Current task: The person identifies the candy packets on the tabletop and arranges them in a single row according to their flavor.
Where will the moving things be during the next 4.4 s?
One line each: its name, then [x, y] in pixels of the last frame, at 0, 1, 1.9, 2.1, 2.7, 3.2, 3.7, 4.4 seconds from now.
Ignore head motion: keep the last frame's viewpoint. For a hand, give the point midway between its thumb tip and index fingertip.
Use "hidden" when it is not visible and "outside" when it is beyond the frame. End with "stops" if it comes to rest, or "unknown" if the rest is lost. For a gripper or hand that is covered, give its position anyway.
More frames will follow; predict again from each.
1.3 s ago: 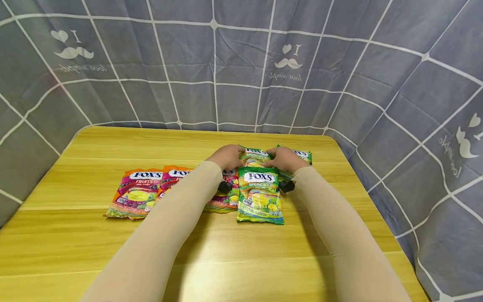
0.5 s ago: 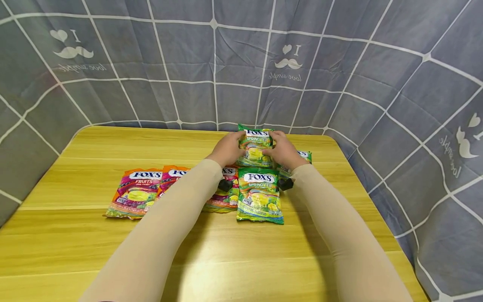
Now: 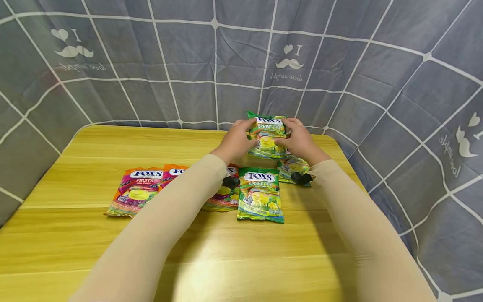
green Fox's candy packet: [267, 137] [295, 196] stops
left hand: [256, 130] [283, 191] [280, 192] [280, 192] [279, 193] [280, 194] [280, 195] [283, 162]
right hand: [276, 129] [299, 187] [295, 185] [295, 187] [294, 186] [294, 187] [295, 186] [306, 164]

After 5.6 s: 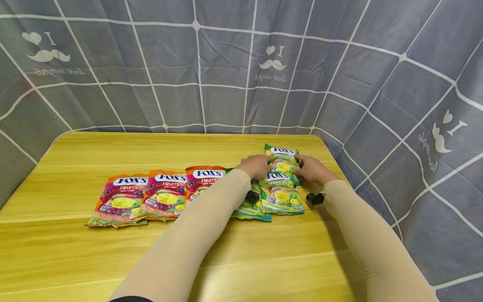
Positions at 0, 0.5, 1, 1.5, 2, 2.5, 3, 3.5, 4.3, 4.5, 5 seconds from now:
green Fox's candy packet: [282, 163] [283, 162] [282, 161] [283, 156] [286, 149] [292, 142] [303, 156] [312, 176] [309, 191] stops
left hand: [271, 163] [271, 164] [272, 162] [273, 157] [274, 152] [279, 144] [289, 151] [296, 170] [295, 200] stops
right hand: [291, 163] [291, 162] [292, 160] [292, 155] [295, 147] [302, 140] [314, 150] [320, 167] [316, 186] stops

